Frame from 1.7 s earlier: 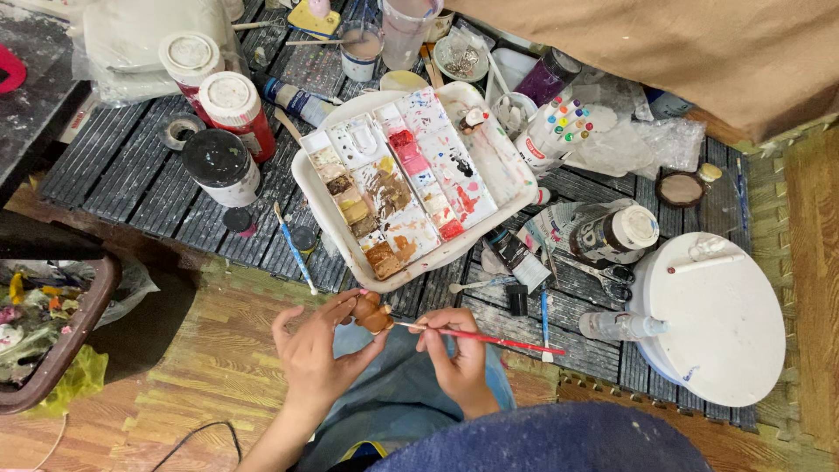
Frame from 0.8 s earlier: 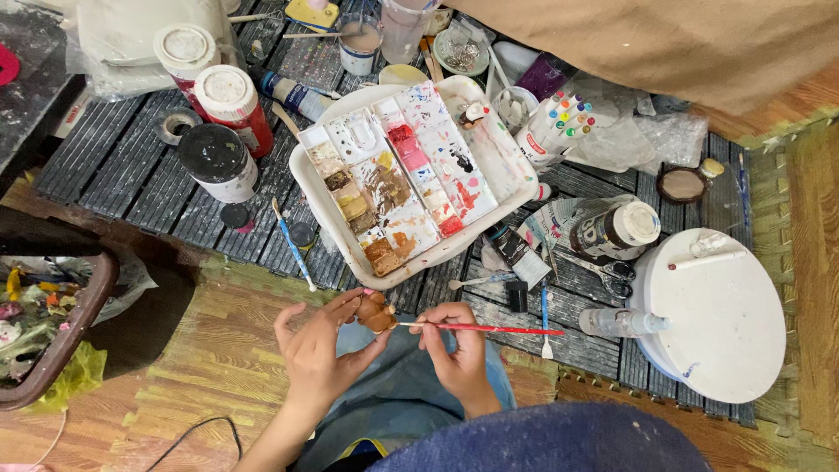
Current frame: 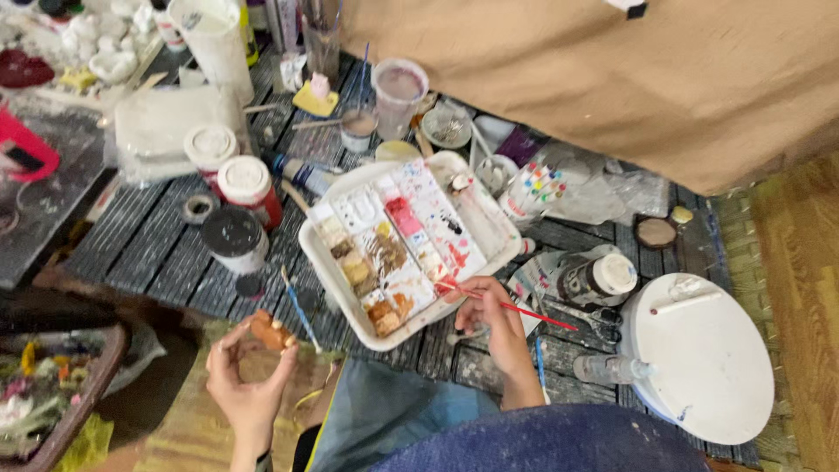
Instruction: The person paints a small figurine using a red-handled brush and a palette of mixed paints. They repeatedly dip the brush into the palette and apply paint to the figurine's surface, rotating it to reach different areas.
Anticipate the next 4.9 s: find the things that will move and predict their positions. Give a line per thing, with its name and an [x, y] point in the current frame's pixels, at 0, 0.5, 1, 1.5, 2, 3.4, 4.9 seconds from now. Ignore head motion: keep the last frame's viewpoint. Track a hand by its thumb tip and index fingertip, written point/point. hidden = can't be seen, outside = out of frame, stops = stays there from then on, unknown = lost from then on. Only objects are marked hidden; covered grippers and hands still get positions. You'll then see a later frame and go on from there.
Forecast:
small brown monkey figurine: [271, 332] [279, 306] [251, 323] [248, 319] [247, 318] [240, 325] [254, 291]
red-handled paintbrush: [506, 307] [454, 140] [371, 134] [304, 129] [304, 129] [304, 129] hidden
thin pale stirring stick: [323, 122] [323, 122] [323, 122] [314, 116] [344, 129] [345, 94] [370, 60]
left hand: [291, 347]/[247, 326] [302, 320]/[258, 297] [274, 330]/[235, 308] [270, 328]/[226, 306] [266, 328]/[221, 308] [248, 324]/[226, 295] [274, 306]/[221, 284]
right hand: [491, 295]/[470, 294] [422, 150]/[422, 149] [365, 113]/[368, 111] [330, 126]/[326, 120] [352, 121]/[348, 119] [327, 142]/[327, 143] [365, 88]/[371, 93]

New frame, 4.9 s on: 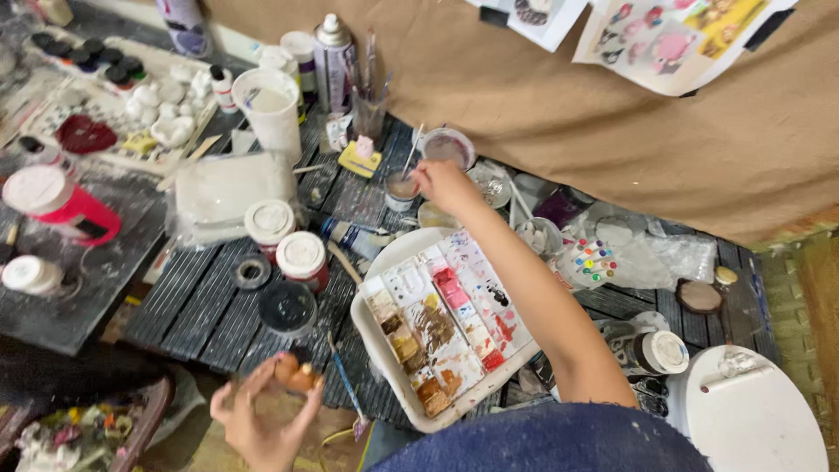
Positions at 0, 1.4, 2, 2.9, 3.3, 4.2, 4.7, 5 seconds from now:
small brown monkey figurine: [295, 375] [372, 354] [344, 394] [363, 471] [365, 451] [441, 456] [448, 462] [448, 461]
red-handled paintbrush: hidden [455, 192] [459, 194] [506, 402] [493, 403] outside outside outside
thin pale stirring stick: [414, 149] [410, 174] stops
left hand: [313, 389]/[266, 370] [382, 364]/[344, 349] [363, 410]/[319, 390] outside/[339, 467] [379, 459]/[339, 448] outside/[418, 444] outside/[426, 463] outside/[425, 463]
right hand: [408, 172]/[412, 176] [446, 189]/[447, 184] [459, 190]/[463, 186] [476, 393]/[475, 391] [460, 400]/[461, 398] outside/[510, 468] outside outside

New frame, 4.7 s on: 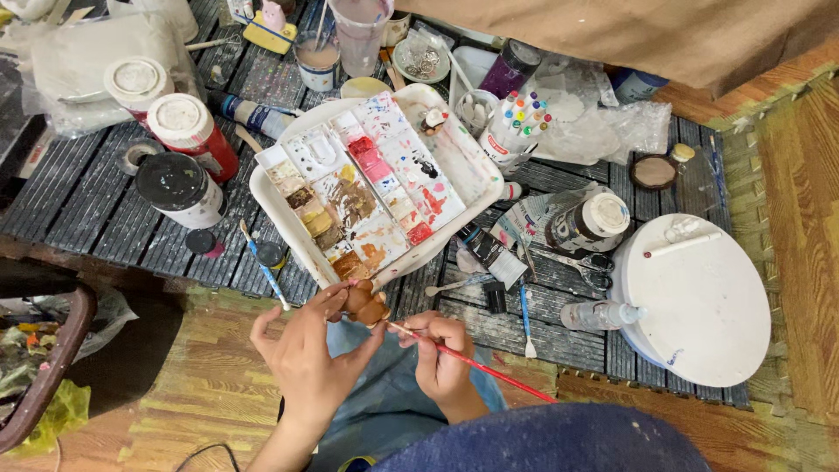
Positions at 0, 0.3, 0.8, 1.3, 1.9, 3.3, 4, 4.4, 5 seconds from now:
small brown monkey figurine: [366, 304] [366, 303] [367, 302] [369, 301] [367, 297] [367, 299] [363, 317] [363, 317] [325, 319]
red-handled paintbrush: [472, 362] [471, 362] [472, 359] [476, 359] [470, 362] [487, 342] [463, 343] [481, 317] [423, 341]
left hand: [376, 324]/[340, 303] [373, 319]/[339, 303] [376, 316]/[342, 299] [379, 316]/[344, 298] [376, 315]/[343, 294] [378, 315]/[342, 296] [379, 346]/[344, 301] [379, 341]/[339, 307] [294, 338]/[344, 301]
right hand: [422, 336]/[427, 331] [421, 332]/[425, 328] [419, 329]/[423, 323] [428, 327]/[428, 319] [417, 327]/[423, 322] [437, 319]/[434, 312] [439, 297]/[421, 285] [452, 297]/[434, 287] [379, 335]/[400, 318]

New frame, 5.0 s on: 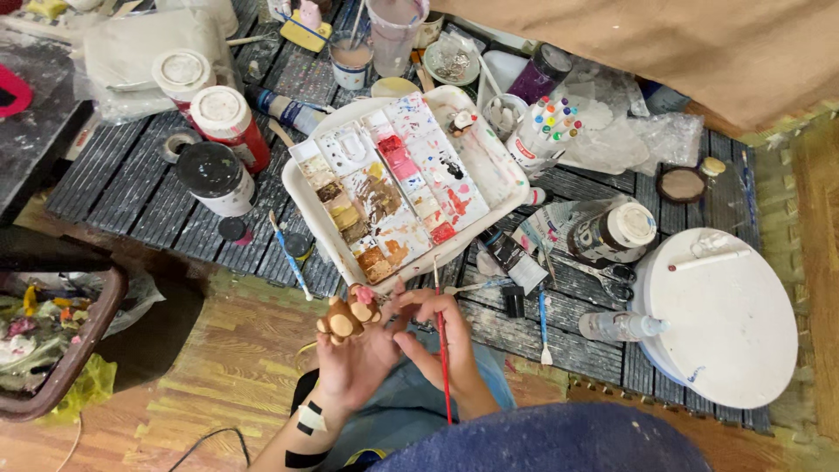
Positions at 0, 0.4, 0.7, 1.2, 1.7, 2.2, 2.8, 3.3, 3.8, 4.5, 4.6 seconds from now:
small brown monkey figurine: [349, 315] [355, 316] [362, 313] [376, 321] [397, 342] [408, 328] [373, 317] [375, 315] stops
red-handled paintbrush: [443, 344] [441, 344] [440, 340] [477, 333] [493, 318] [486, 307] [498, 342] [486, 353] [479, 352] stops
left hand: [318, 332]/[367, 298] [322, 334]/[372, 301] [333, 329]/[380, 294] [349, 342]/[399, 300] [375, 367]/[410, 315] [408, 360]/[405, 306] [337, 328]/[386, 305] [339, 323]/[389, 306] [345, 321]/[397, 302] stops
right hand: [399, 334]/[421, 319] [400, 315]/[423, 312] [399, 316]/[424, 314] [433, 298]/[458, 301] [446, 285]/[475, 288] [442, 277]/[466, 278] [488, 318]/[475, 308] [443, 355]/[447, 350] [441, 351]/[443, 345] stops

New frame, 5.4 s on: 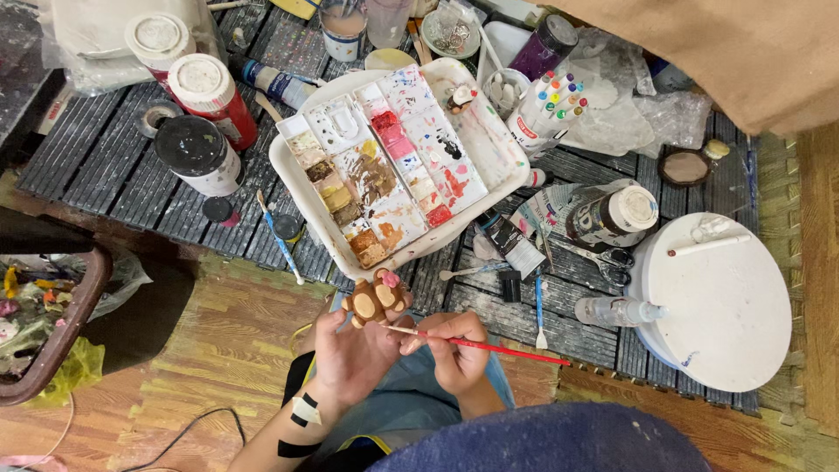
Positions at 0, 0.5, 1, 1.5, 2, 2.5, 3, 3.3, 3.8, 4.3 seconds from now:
small brown monkey figurine: [372, 299] [373, 299] [371, 298] [327, 296] [308, 293] [312, 294] [320, 298] [325, 299] [354, 303] [360, 304]
red-handled paintbrush: [480, 346] [475, 341] [480, 328] [482, 328] [493, 259] [487, 256] [454, 253] [440, 254] [474, 331] [478, 337]
left hand: [337, 307]/[390, 285] [337, 308]/[394, 288] [335, 306]/[386, 280] [294, 316]/[338, 275] [271, 312]/[317, 274] [277, 313]/[322, 276] [287, 315]/[331, 276] [290, 315]/[336, 280] [320, 317]/[364, 281] [326, 314]/[373, 282]
right hand: [435, 339]/[441, 333] [436, 336]/[441, 330] [454, 323]/[452, 323] [453, 319]/[455, 318] [447, 248]/[446, 243] [445, 244]/[445, 240] [402, 256]/[409, 254] [396, 258]/[403, 252] [428, 334]/[431, 325] [424, 327]/[428, 319]

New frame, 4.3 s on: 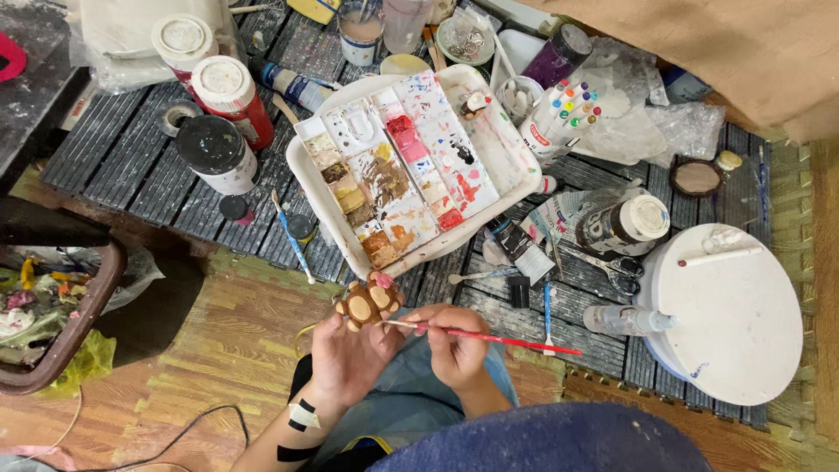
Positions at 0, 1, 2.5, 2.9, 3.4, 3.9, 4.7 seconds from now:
small brown monkey figurine: [368, 300] [382, 293] [384, 294] [385, 296] [391, 308] [398, 324] [441, 335]
red-handled paintbrush: [484, 337] [446, 366] [484, 358] [498, 352] [467, 324] [476, 323] [506, 315]
left hand: [335, 309]/[381, 280] [376, 316]/[380, 281] [399, 322]/[369, 276] [400, 322]/[370, 277] [388, 336]/[391, 285] [373, 351]/[403, 307] [372, 318]/[385, 300]
right hand: [430, 325]/[435, 318] [420, 353]/[433, 343] [427, 329]/[435, 323] [434, 325]/[438, 319] [443, 293]/[439, 286] [431, 318]/[456, 307] [465, 293]/[481, 292]

